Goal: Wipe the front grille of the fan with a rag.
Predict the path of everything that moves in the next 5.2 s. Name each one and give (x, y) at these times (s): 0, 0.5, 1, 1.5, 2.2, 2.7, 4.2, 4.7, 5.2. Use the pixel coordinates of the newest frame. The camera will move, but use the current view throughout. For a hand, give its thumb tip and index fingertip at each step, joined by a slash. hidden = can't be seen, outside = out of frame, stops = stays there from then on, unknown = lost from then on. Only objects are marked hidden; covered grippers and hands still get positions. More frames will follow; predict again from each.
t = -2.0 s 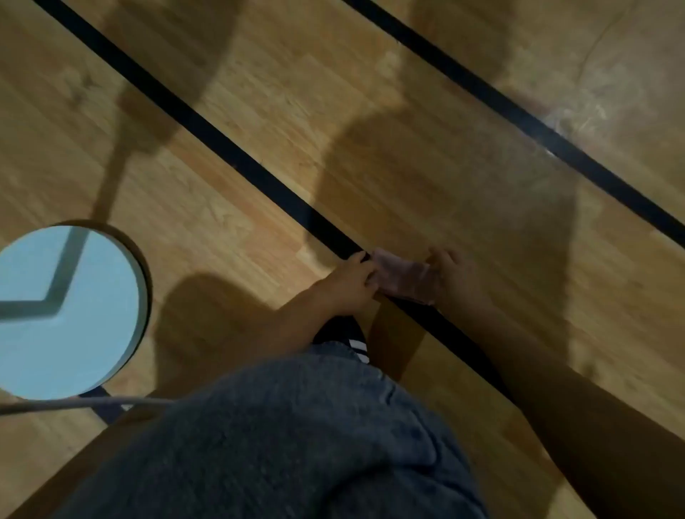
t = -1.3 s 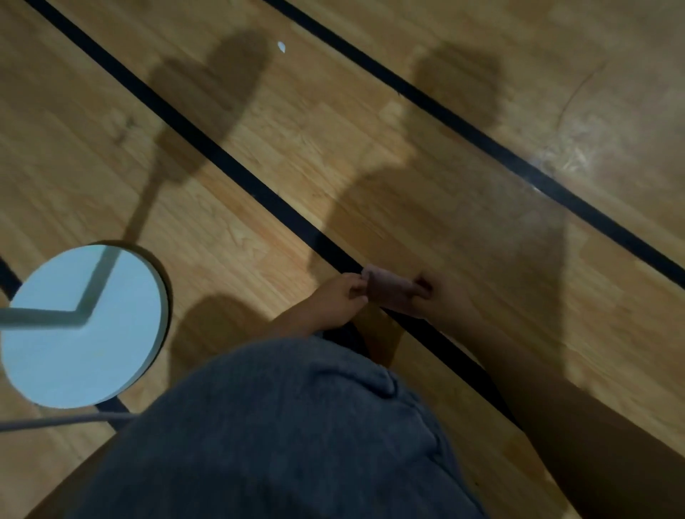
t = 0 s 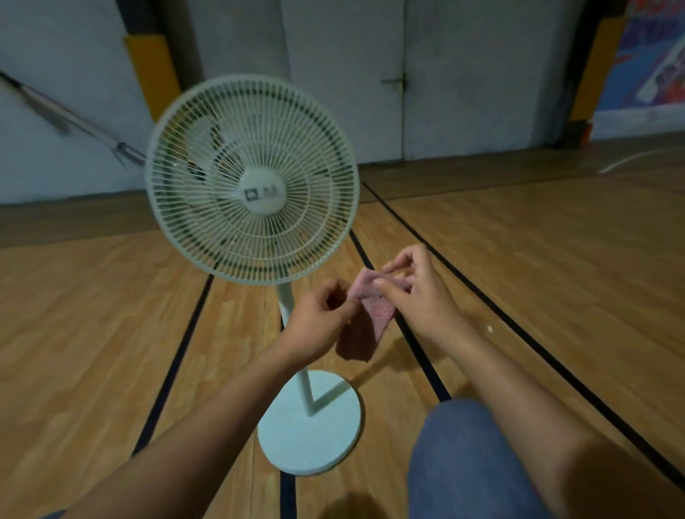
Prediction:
pink rag: (367, 312) (298, 285) (318, 303) (345, 270) (344, 267) (360, 280) (392, 347) (392, 344) (409, 329)
pale green pedestal fan: (262, 193) (262, 193) (262, 193) (261, 193) (264, 192) (264, 195) (270, 246) (266, 235) (271, 221)
left hand: (355, 299)/(353, 302) (287, 269)/(290, 279) (271, 291)/(286, 296) (181, 243)/(209, 241) (202, 251)/(213, 247) (196, 268)/(211, 260) (175, 316)/(217, 305) (163, 308)/(208, 297) (180, 295)/(226, 299)
right hand: (375, 281)/(393, 265) (293, 298)/(303, 276) (315, 292)/(317, 284) (344, 245)/(330, 255) (330, 249)/(328, 250) (345, 260)/(340, 255) (368, 316)/(360, 312) (376, 308)/(365, 331) (389, 297)/(381, 305)

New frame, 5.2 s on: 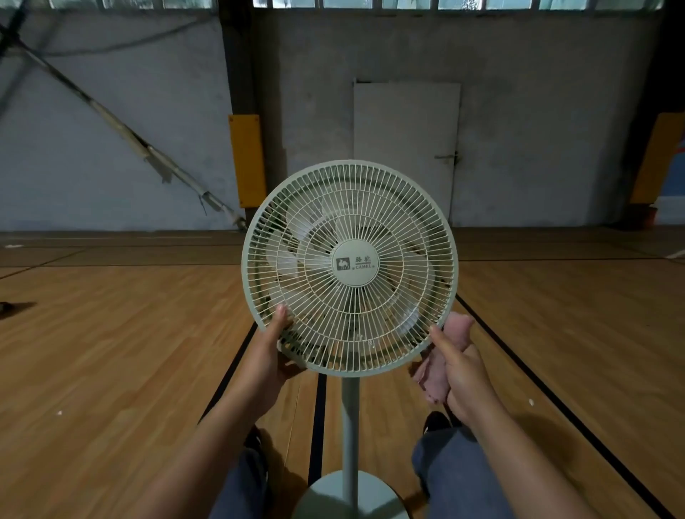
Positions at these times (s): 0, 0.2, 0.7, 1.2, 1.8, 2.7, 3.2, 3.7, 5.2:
pink rag: (442, 358) (475, 316) (378, 175) (350, 172) (357, 208) (357, 234) (375, 162) (361, 235) (375, 231)
left hand: (287, 304)/(311, 313) (280, 289)/(302, 305) (301, 175)/(294, 201) (321, 180)/(300, 210) (324, 181)/(298, 213) (313, 174)/(296, 214) (314, 174)/(294, 217) (309, 176)/(289, 217) (316, 179)/(292, 218)
right hand: (428, 330)/(421, 338) (453, 301)/(470, 298) (379, 187)/(389, 173) (351, 187)/(350, 178) (363, 223)/(362, 213) (367, 248)/(364, 237) (387, 173)/(391, 162) (371, 251)/(371, 242) (386, 246)/(389, 240)

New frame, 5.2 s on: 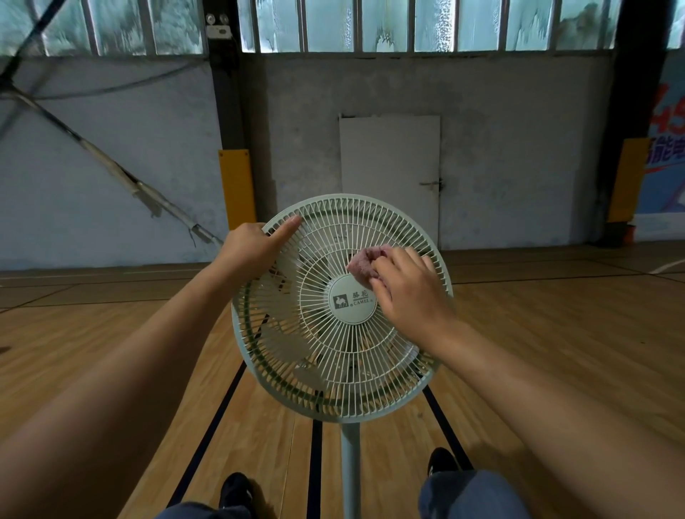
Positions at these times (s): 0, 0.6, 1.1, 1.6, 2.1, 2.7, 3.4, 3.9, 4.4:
pink rag: (366, 264) (392, 224) (363, 270) (425, 239) (376, 282) (434, 265) (396, 288) (442, 288) (383, 286)
right hand: (378, 279)/(380, 273) (400, 243)/(403, 237) (376, 286)/(379, 281) (429, 257)/(432, 251) (386, 298)/(390, 296) (439, 283)/(443, 280) (403, 305)/(406, 304) (446, 306)/(448, 302) (389, 304)/(390, 302)

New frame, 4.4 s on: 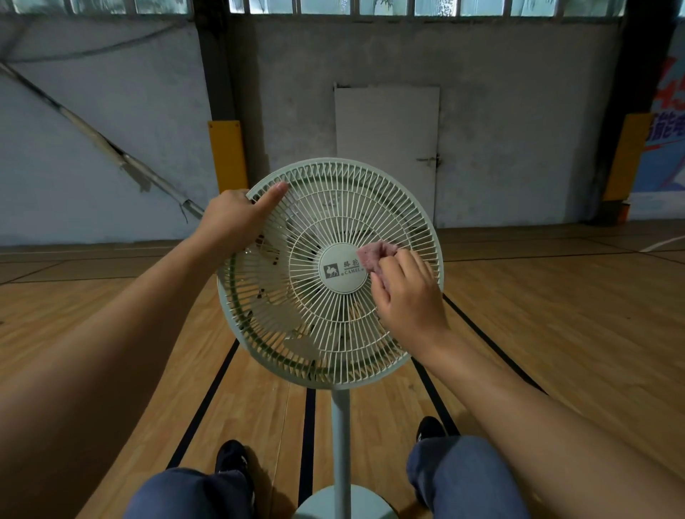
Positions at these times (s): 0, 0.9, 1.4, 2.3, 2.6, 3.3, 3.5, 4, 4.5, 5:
pink rag: (375, 256) (375, 265) (404, 285) (364, 276) (388, 311) (348, 272) (357, 290) (387, 330) (340, 285) (365, 360)
pale green pedestal fan: (342, 269) (345, 269) (341, 269) (335, 266) (332, 260) (335, 261) (334, 263) (338, 261) stops
left hand: (292, 183)/(266, 222) (295, 184)/(268, 224) (288, 185)/(262, 224) (270, 194)/(256, 219) (245, 252)/(247, 277) (258, 269)/(260, 287) (255, 270)/(260, 291) (261, 269)/(264, 286) stops
right hand: (381, 274)/(381, 272) (383, 284)/(382, 280) (415, 304)/(413, 302) (378, 298)/(376, 287) (401, 331)/(398, 325) (364, 293)/(355, 269) (373, 310)/(365, 293) (398, 347)/(394, 337) (356, 305)/(353, 293) (379, 377)/(374, 369)

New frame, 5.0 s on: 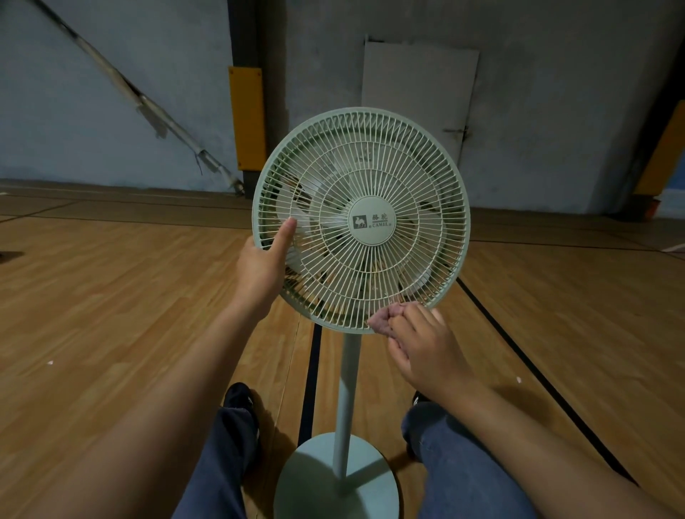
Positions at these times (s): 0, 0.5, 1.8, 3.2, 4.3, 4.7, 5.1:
pink rag: (385, 318) (364, 248) (349, 268) (318, 317) (285, 304) (321, 262) (338, 217)
left hand: (294, 219)/(291, 233) (288, 219)/(285, 235) (282, 222)/(282, 236) (284, 222)/(284, 244) (281, 222)/(290, 241) (275, 221)/(281, 238) (302, 266)/(286, 260)
right hand: (398, 334)/(393, 327) (376, 266)/(377, 257) (361, 284)/(360, 277) (332, 334)/(329, 325) (298, 320)/(296, 314) (334, 278)/(330, 270) (359, 235)/(352, 217)

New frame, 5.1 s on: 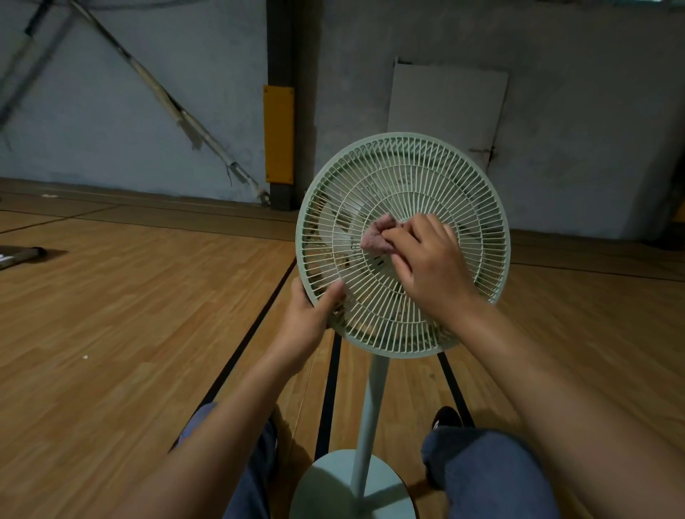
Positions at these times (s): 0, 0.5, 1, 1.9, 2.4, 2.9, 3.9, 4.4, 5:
pink rag: (378, 235) (322, 269) (349, 254) (296, 237) (389, 234) (328, 217) (370, 221) (310, 174) (384, 221)
left hand: (341, 281)/(323, 274) (366, 320)/(339, 286) (363, 320)/(338, 295) (362, 317)/(336, 295) (365, 310)/(335, 283) (364, 286)/(333, 270) stops
right hand: (397, 254)/(392, 237) (342, 284)/(327, 266) (371, 276)/(360, 253) (321, 253)/(309, 239) (403, 252)/(403, 242) (346, 231)/(341, 219) (388, 233)/(383, 222) (326, 187)/(319, 168) (399, 234)/(392, 218)

